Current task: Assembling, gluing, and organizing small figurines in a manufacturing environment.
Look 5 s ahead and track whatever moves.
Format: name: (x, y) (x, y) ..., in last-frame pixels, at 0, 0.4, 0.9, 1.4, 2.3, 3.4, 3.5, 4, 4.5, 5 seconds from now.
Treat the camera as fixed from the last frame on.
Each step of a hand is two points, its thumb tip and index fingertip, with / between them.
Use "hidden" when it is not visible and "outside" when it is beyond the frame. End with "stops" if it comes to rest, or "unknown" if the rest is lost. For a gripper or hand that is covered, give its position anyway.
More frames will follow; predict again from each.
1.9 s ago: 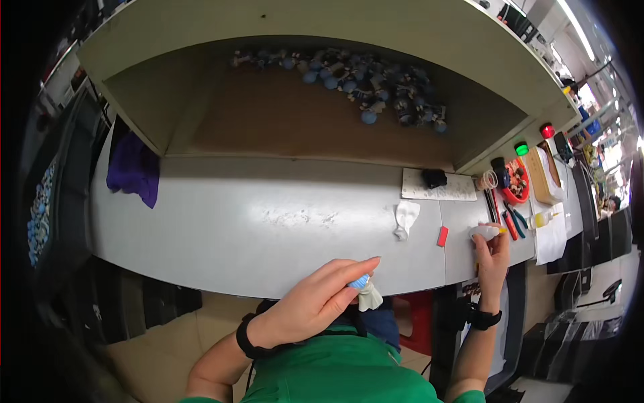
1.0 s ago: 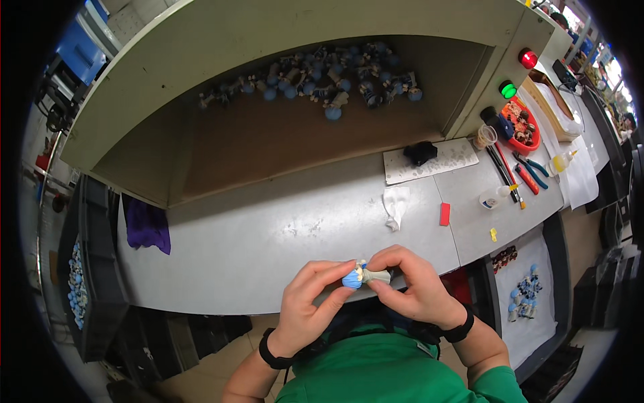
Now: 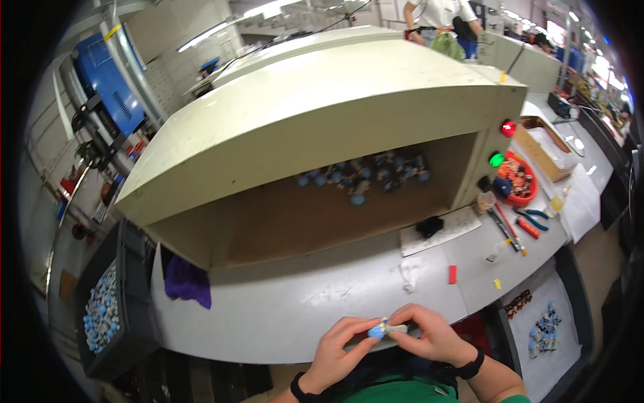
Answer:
right hand: (395, 336)/(393, 323) (394, 334)/(391, 321) (393, 335)/(390, 323) (392, 336)/(389, 323) (391, 335)/(389, 324) (394, 334)/(393, 320) (395, 334)/(394, 321) (392, 335)/(393, 321) (390, 342)/(399, 319) (383, 353)/(393, 329)

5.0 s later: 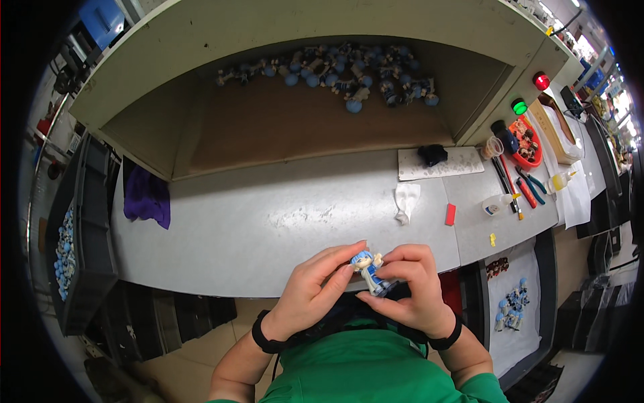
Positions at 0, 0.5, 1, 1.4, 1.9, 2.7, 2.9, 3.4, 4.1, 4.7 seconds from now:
blue-haired figurine: (370, 271) (371, 275) (373, 266) (376, 273) (370, 276) (353, 280) (368, 284) (366, 285) (371, 285) (372, 284)
small white glue bottle with yellow nozzle: (496, 204) (496, 204) (496, 204) (496, 204) (496, 204) (496, 204) (496, 204) (487, 237) (425, 273) (423, 271)
left hand: (348, 268)/(361, 244) (350, 264)/(364, 251) (346, 272)/(359, 243) (357, 275)/(370, 248) (352, 270)/(365, 251) (334, 270)/(350, 257) (346, 269)/(363, 256) (346, 270)/(364, 258) (351, 268)/(366, 256) (354, 269)/(368, 256)
right hand: (364, 296)/(381, 269) (360, 295)/(379, 277) (374, 289)/(387, 259) (383, 286)/(388, 264) (372, 292)/(380, 274) (382, 318)/(411, 278) (511, 238)/(533, 219) (478, 240)/(487, 221) (414, 293)/(435, 263) (411, 290)/(433, 263)

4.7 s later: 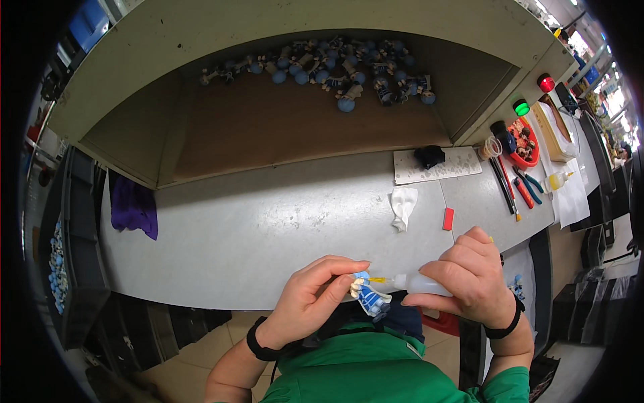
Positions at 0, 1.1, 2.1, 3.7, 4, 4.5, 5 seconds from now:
blue-haired figurine: (369, 295) (387, 291) (405, 289) (390, 281) stops
small white glue bottle with yellow nozzle: (423, 283) (490, 209) stops
left hand: (350, 281)/(364, 266) (367, 292)/(377, 263) (390, 297)/(385, 270) (378, 288)/(372, 264) stops
right hand: (410, 301)/(432, 274) (428, 281)/(450, 254) (387, 290)/(399, 267) (378, 285)/(388, 262) stops

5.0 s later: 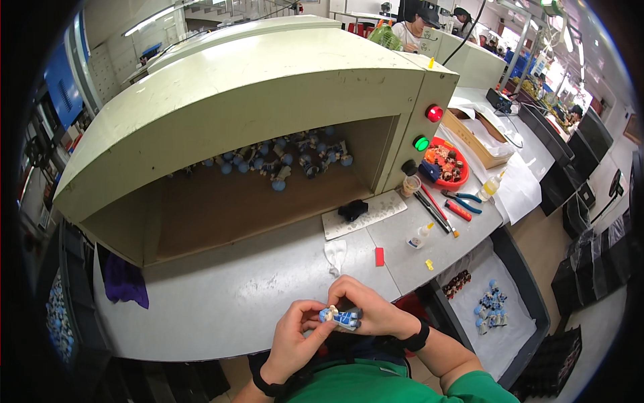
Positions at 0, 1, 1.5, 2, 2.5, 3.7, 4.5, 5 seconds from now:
blue-haired figurine: (340, 317) (338, 323) (332, 318) (335, 321) (334, 317) (333, 319) (331, 322) (322, 318)
left hand: (333, 323)/(323, 308) (331, 328)/(320, 311) (324, 323)/(310, 307) (326, 326)/(315, 311) (327, 323)/(317, 307) (324, 324)/(314, 308) (324, 325)/(313, 310) (310, 320)/(304, 306)
right hand: (330, 324)/(333, 305) (331, 326)/(332, 309) (325, 324)/(328, 305) (329, 328)/(329, 308) (328, 325)/(330, 305) (325, 326)/(327, 308) (325, 326)/(327, 309) (317, 325)/(324, 306)

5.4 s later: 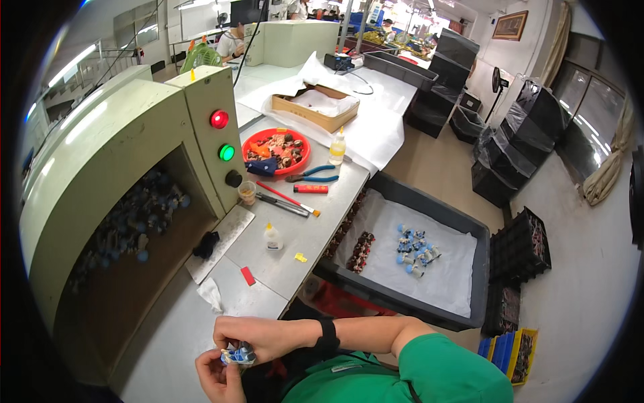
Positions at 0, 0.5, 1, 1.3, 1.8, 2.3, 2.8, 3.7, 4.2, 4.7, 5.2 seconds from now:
blue-haired figurine: (238, 356) (242, 347) (250, 346) (249, 341) (251, 339) (302, 307) (406, 233) hidden hidden hidden hidden
left hand: (230, 362)/(220, 351) (242, 356)/(223, 342) (250, 355)/(234, 341) (247, 354)/(233, 338) (238, 351)/(234, 333) (231, 360)/(226, 344) (233, 357)/(228, 340) (226, 354)/(227, 344) (219, 351)/(210, 338) (217, 352)/(207, 337) (214, 350)/(204, 334)
right hand: (235, 365)/(229, 347) (253, 361)/(230, 334) (262, 360)/(240, 336) (262, 353)/(248, 333) (259, 351)/(246, 331) (312, 304)/(306, 292) (405, 226)/(408, 230) (324, 315)/(326, 313) (306, 359)/(307, 354) stops

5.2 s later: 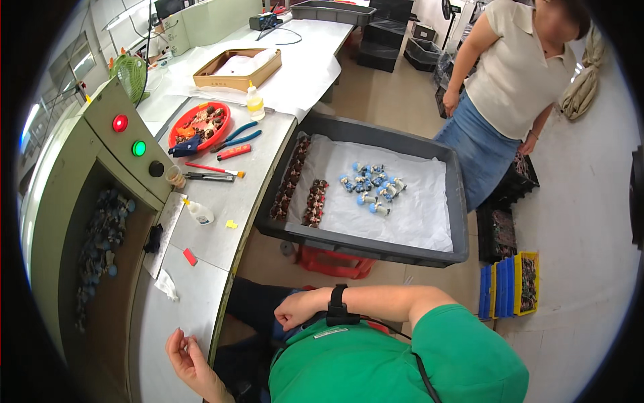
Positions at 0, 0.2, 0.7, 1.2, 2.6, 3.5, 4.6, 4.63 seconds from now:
left hand: (188, 342)/(176, 329) (190, 342)/(178, 329) (189, 343)/(180, 330) (192, 339)/(184, 325) outside (215, 356)/(202, 344) (100, 331)/(90, 321) (100, 333)/(91, 322)
right hand: (288, 331)/(289, 324) (287, 331)/(289, 324) (289, 331)/(291, 325) (291, 330)/(292, 324) (293, 305)/(293, 302) (297, 298)/(300, 293) (217, 310)/(215, 304) (216, 310)/(214, 305)

